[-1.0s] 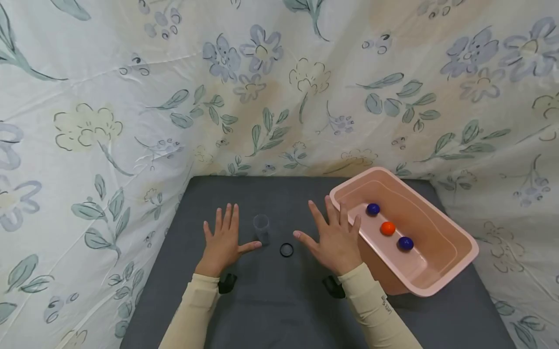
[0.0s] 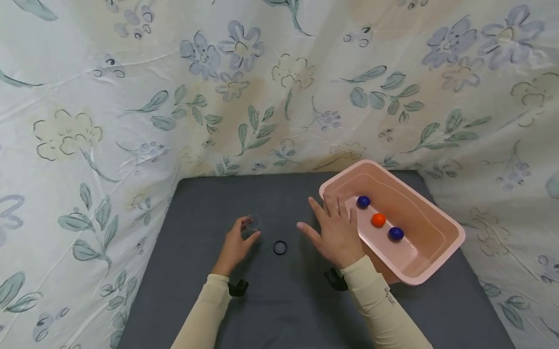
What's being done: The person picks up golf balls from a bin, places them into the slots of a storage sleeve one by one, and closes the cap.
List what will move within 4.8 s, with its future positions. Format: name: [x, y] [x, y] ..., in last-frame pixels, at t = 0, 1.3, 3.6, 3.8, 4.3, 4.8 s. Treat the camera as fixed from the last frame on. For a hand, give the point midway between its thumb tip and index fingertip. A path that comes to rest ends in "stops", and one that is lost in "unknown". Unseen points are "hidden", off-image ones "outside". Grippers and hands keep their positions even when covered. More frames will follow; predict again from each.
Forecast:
blue golf ball: [363, 202] [363, 202] [363, 197] [363, 193] [361, 186] [346, 187]
right hand: [307, 213] [363, 188] [366, 198] [366, 196] [364, 191] [349, 191]

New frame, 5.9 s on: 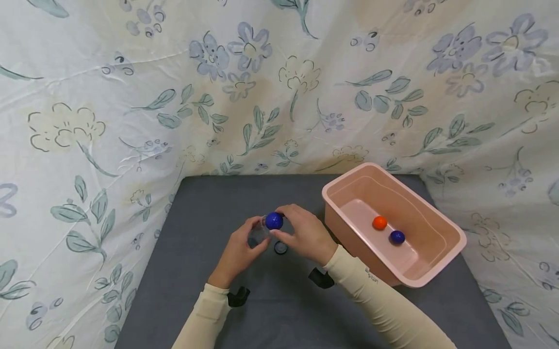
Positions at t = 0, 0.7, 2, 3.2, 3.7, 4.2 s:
blue golf ball: [274, 221] [260, 234] [255, 245] stops
right hand: [275, 224] [273, 227] [357, 193] [374, 202] [378, 213] [383, 218]

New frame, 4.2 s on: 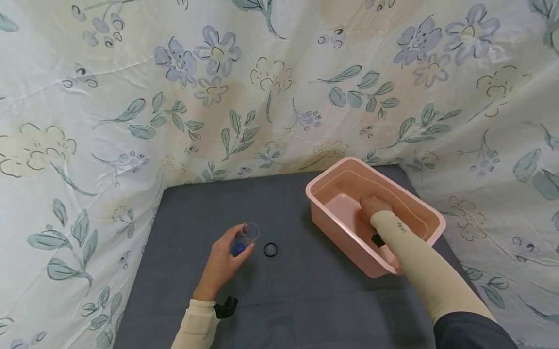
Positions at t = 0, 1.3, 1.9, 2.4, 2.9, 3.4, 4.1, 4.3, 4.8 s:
blue golf ball: [238, 248] [238, 254] [239, 253] [239, 250] [239, 252] [239, 253] [245, 250] [246, 249] [250, 252]
orange golf ball: hidden [356, 210] [347, 201] [337, 191] [310, 201] [286, 221] [271, 229] [268, 232] [264, 237]
left hand: [251, 237] [252, 242] [253, 242] [253, 240] [252, 242] [254, 243] [260, 239] [261, 240] [265, 242]

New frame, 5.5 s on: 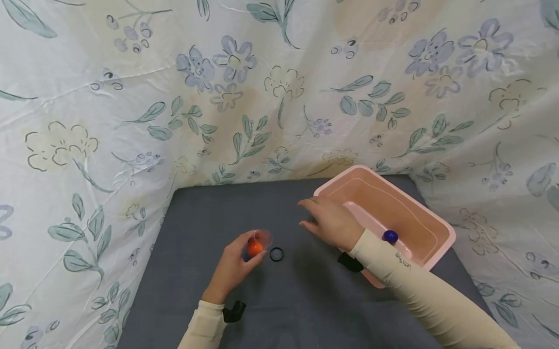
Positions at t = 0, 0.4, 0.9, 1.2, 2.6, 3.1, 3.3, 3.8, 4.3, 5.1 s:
blue golf ball: [390, 237] [390, 237] [390, 237] [390, 237] hidden [374, 220] [369, 215] [361, 208] [343, 205] [307, 216]
right hand: [301, 215] [329, 205] [357, 195] [371, 199] unknown

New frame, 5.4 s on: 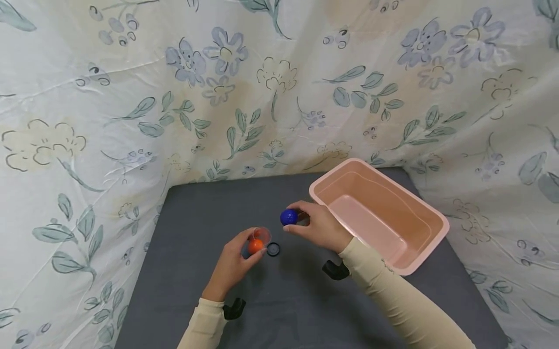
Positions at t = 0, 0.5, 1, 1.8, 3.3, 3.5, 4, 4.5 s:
clear plastic sleeve: [258, 242] [257, 244] [259, 241] [260, 243] [254, 249] stops
blue golf ball: [289, 217] [272, 228] [267, 226] [262, 237] [255, 245] stops
left hand: [265, 242] [265, 243] [267, 239] [266, 240] [261, 248] [260, 249] [258, 248] [254, 245]
right hand: [287, 220] [270, 229] [266, 227] [273, 223] [277, 250] stops

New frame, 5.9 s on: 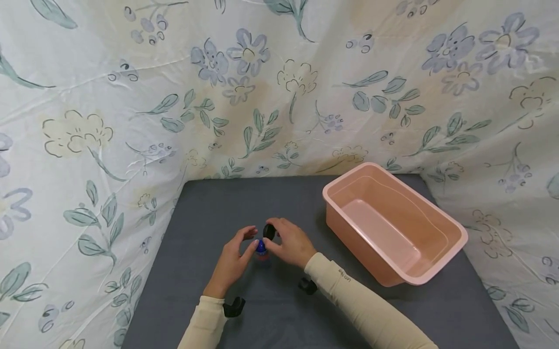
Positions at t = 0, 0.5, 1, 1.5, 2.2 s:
black round cap: [269, 232] [261, 239] [261, 243] [262, 243] hidden
right hand: [266, 233] [261, 242] stops

